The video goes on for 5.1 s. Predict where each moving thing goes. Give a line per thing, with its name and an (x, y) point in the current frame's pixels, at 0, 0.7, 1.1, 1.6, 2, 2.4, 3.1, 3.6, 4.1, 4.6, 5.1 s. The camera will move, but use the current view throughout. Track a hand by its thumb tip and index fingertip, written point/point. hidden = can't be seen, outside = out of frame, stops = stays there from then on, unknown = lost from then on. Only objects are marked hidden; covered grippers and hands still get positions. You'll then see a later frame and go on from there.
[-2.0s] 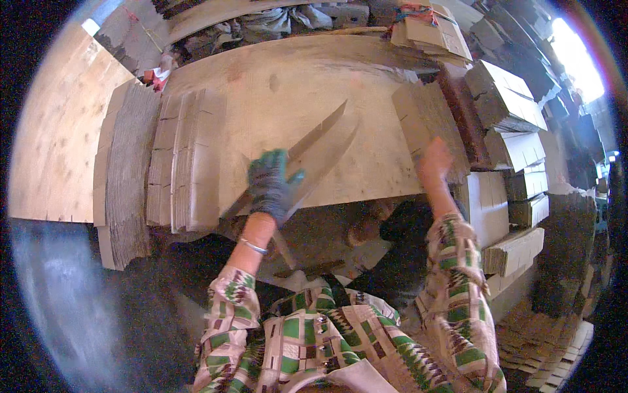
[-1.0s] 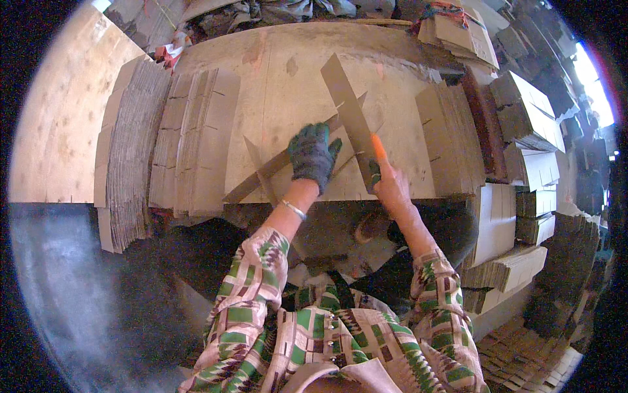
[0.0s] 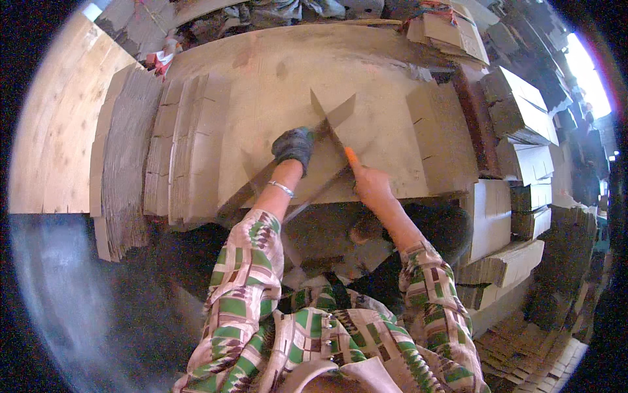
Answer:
long slotted cardboard strip: (278, 165) (285, 157) (281, 153) (277, 155) (277, 155) (280, 154) (302, 152) (78, 127) hidden hidden hidden
long slotted cardboard strip: (322, 191) (312, 195) (310, 193) (312, 186) (309, 183) (307, 194) hidden hidden hidden hidden hidden
short slotted cardboard strip: (253, 177) (253, 177) (258, 191) (259, 181) (259, 181) (259, 181) hidden hidden hidden hidden hidden
short slotted cardboard strip: hidden (444, 111) (383, 119) (299, 141) (295, 141) (300, 156) hidden hidden hidden hidden hidden
long slotted cardboard strip: hidden hidden hidden hidden hidden hidden hidden hidden hidden (207, 134) (300, 138)
short slotted cardboard strip: hidden hidden hidden hidden hidden hidden hidden hidden hidden (431, 115) (422, 124)
left hand: (309, 136)/(304, 136) (298, 205)/(294, 205) (303, 195)/(301, 193) (309, 191)/(304, 191) (307, 192)/(302, 190) (275, 153)/(268, 151) (291, 179)/(287, 175) (86, 160)/(78, 151) (166, 173)/(132, 161) (206, 181)/(200, 175) (272, 192)/(268, 183)
right hand: (365, 184)/(350, 149) (448, 151)/(455, 138) (403, 167)/(409, 129) (338, 197)/(324, 159) (334, 195)/(325, 155) (330, 195)/(316, 158) (303, 166)/(304, 163) (312, 186)/(311, 182) (404, 169)/(406, 143) (441, 159)/(441, 143) (432, 168)/(435, 160)

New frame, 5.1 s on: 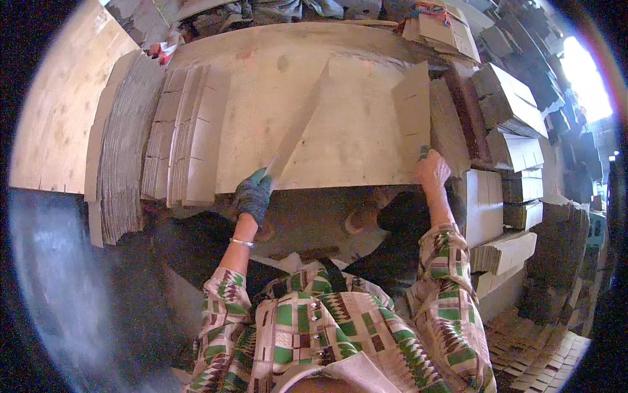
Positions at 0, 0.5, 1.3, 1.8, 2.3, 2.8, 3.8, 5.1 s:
long slotted cardboard strip: (299, 126) (305, 164) (317, 159) (324, 147) (325, 158) (326, 156) (313, 167) (313, 167)
short slotted cardboard strip: (417, 116) (305, 119) (278, 145) (259, 132) (254, 158) (265, 160) (271, 201) (271, 201)
long slotted cardboard strip: hidden hidden hidden (208, 117) (278, 127) (283, 132) (297, 130) (270, 149)
left hand: (270, 178)/(266, 170) (294, 176)/(292, 167) (255, 169)/(225, 147) (203, 162)/(198, 157) (257, 162)/(258, 160) (267, 165)/(264, 163) (296, 149)/(277, 126) (297, 128)/(294, 129)
right hand: (427, 159)/(429, 151) (353, 185)/(350, 142) (338, 178)/(321, 142) (310, 163)/(292, 129) (301, 184)/(280, 155) (302, 187)/(280, 157) (418, 152)/(425, 131) (358, 169)/(352, 128)

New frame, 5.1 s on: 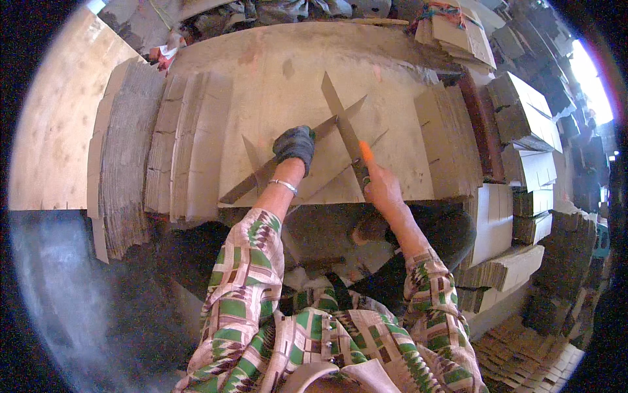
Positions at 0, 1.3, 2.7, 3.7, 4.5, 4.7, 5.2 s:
long slotted cardboard strip: (324, 185) (324, 185) (324, 185) (107, 129) hidden hidden hidden
long slotted cardboard strip: (280, 160) (311, 134) (288, 150) hidden hidden hidden hidden
long slotted cardboard strip: hidden hidden hidden hidden (224, 126) (266, 154) (315, 169)
short slotted cardboard strip: hidden hidden hidden hidden (370, 129) (241, 177) (250, 182)
left hand: (308, 138)/(304, 139) (313, 146)/(296, 129) (265, 161)/(240, 153) (119, 156)/(104, 152) (226, 175)/(222, 171) (259, 182)/(257, 175) (264, 178)/(232, 156)
right hand: (370, 184)/(365, 141) (430, 159)/(442, 138) (374, 177)/(377, 147) (350, 194)/(345, 180) (407, 170)/(405, 141) (340, 183)/(333, 142) (340, 194)/(324, 158)

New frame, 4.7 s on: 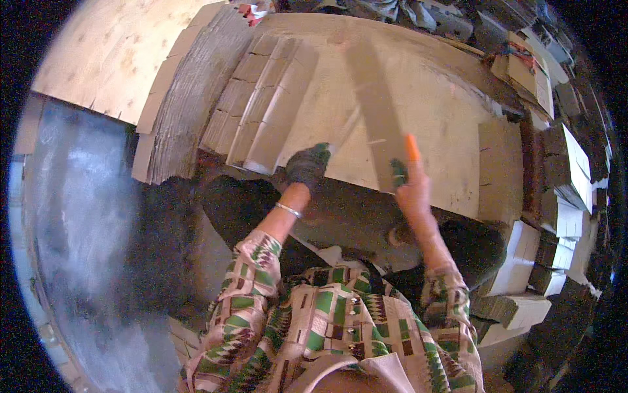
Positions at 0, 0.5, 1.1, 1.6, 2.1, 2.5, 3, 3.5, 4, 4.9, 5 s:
long slotted cardboard strip: (345, 128) (390, 154) (373, 141) (398, 163) (386, 173) (386, 173) (401, 160) (402, 159) (386, 171) (404, 162) (401, 165)
short slotted cardboard strip: (380, 116) (359, 138) (318, 103) (343, 143) (340, 154) stops
long slotted cardboard strip: hidden hidden (305, 112) (362, 125) (369, 122) (373, 131) (368, 131) (368, 131) (355, 138) (361, 133) (361, 133)
short slotted cardboard strip: hidden hidden hidden hidden hidden hidden (513, 147) (426, 121) (417, 129) (422, 135) (420, 136)
left hand: (325, 154)/(323, 147) (331, 151)/(307, 122) (297, 137)/(295, 131) (333, 156)/(332, 153) (359, 137)/(349, 121) (342, 140)/(334, 123) (401, 160)/(395, 151) (405, 156)/(399, 153) (381, 127)/(379, 128) (410, 168)/(402, 155) (401, 171)/(395, 168)
right hand: (404, 176)/(410, 135) (398, 188)/(393, 150) (365, 164)/(355, 123) (367, 181)/(355, 148) (407, 179)/(398, 158) (411, 173)/(414, 139) (509, 187)/(515, 170) (431, 164)/(442, 132) (425, 167)/(429, 131) (435, 167)/(434, 131) (434, 166)/(432, 131)

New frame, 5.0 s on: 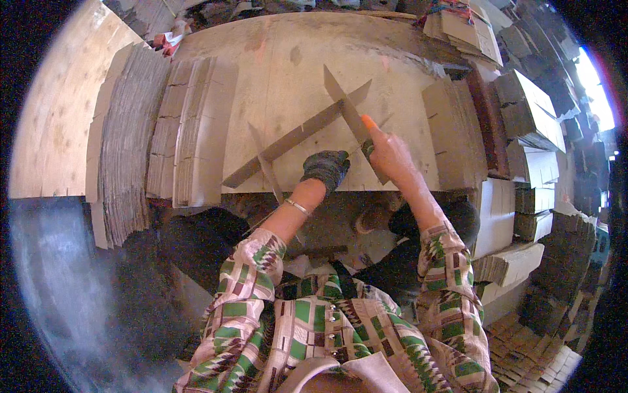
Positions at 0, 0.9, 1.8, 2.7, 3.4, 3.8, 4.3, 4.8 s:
long slotted cardboard strip: (343, 157) (324, 173) (326, 171) (204, 66) hidden hidden hidden hidden
short slotted cardboard strip: hidden (462, 109) (313, 140) hidden hidden hidden hidden hidden
stack of folded cardboard dividers: (126, 140) (126, 140) (126, 140) (126, 140) (126, 140) (126, 140) (112, 167) (117, 163)
left hand: (345, 162)/(339, 161) (312, 183)/(308, 182) (319, 179)/(317, 176) (189, 119)/(182, 106) (96, 210)/(74, 233) (150, 237)/(154, 220) (130, 236)/(134, 219) (124, 245)/(124, 227)
right hand: (377, 150)/(365, 114) (471, 151)/(475, 135) (350, 186)/(333, 152) (308, 164)/(308, 158) (293, 169)/(289, 162) (262, 170)/(263, 165) (163, 140)/(166, 148) (147, 138)/(153, 157)

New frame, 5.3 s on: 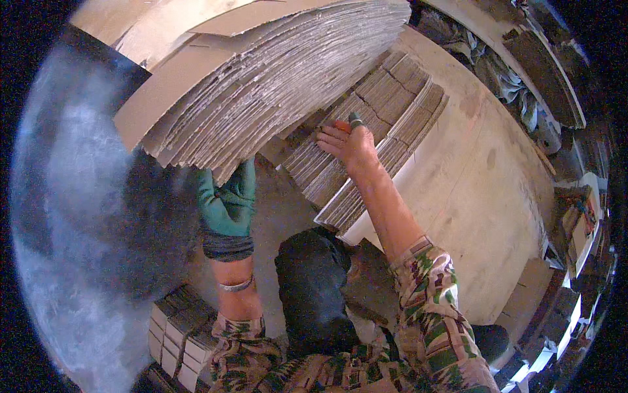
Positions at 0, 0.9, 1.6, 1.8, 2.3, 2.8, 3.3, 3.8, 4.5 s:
stack of folded cardboard dividers: (265, 84) (286, 82) (314, 72) (329, 69) (461, 166) (444, 254) (435, 267) (445, 266) (440, 256)
left hand: (202, 167)/(210, 144) (272, 280)/(267, 207) (285, 91)/(270, 41) (291, 122)/(261, 52) (422, 242)/(402, 168) (413, 270)/(410, 241) (432, 242)/(416, 227) (416, 243)/(404, 230) (403, 245)/(397, 236)
right hand: (354, 112)/(332, 123) (338, 99)/(307, 109) (332, 101)/(314, 110) (348, 100)/(338, 110) (502, 202)/(492, 201) (462, 269)/(468, 266) (460, 277)/(469, 258) (466, 283)/(477, 260) (496, 228)/(497, 218)

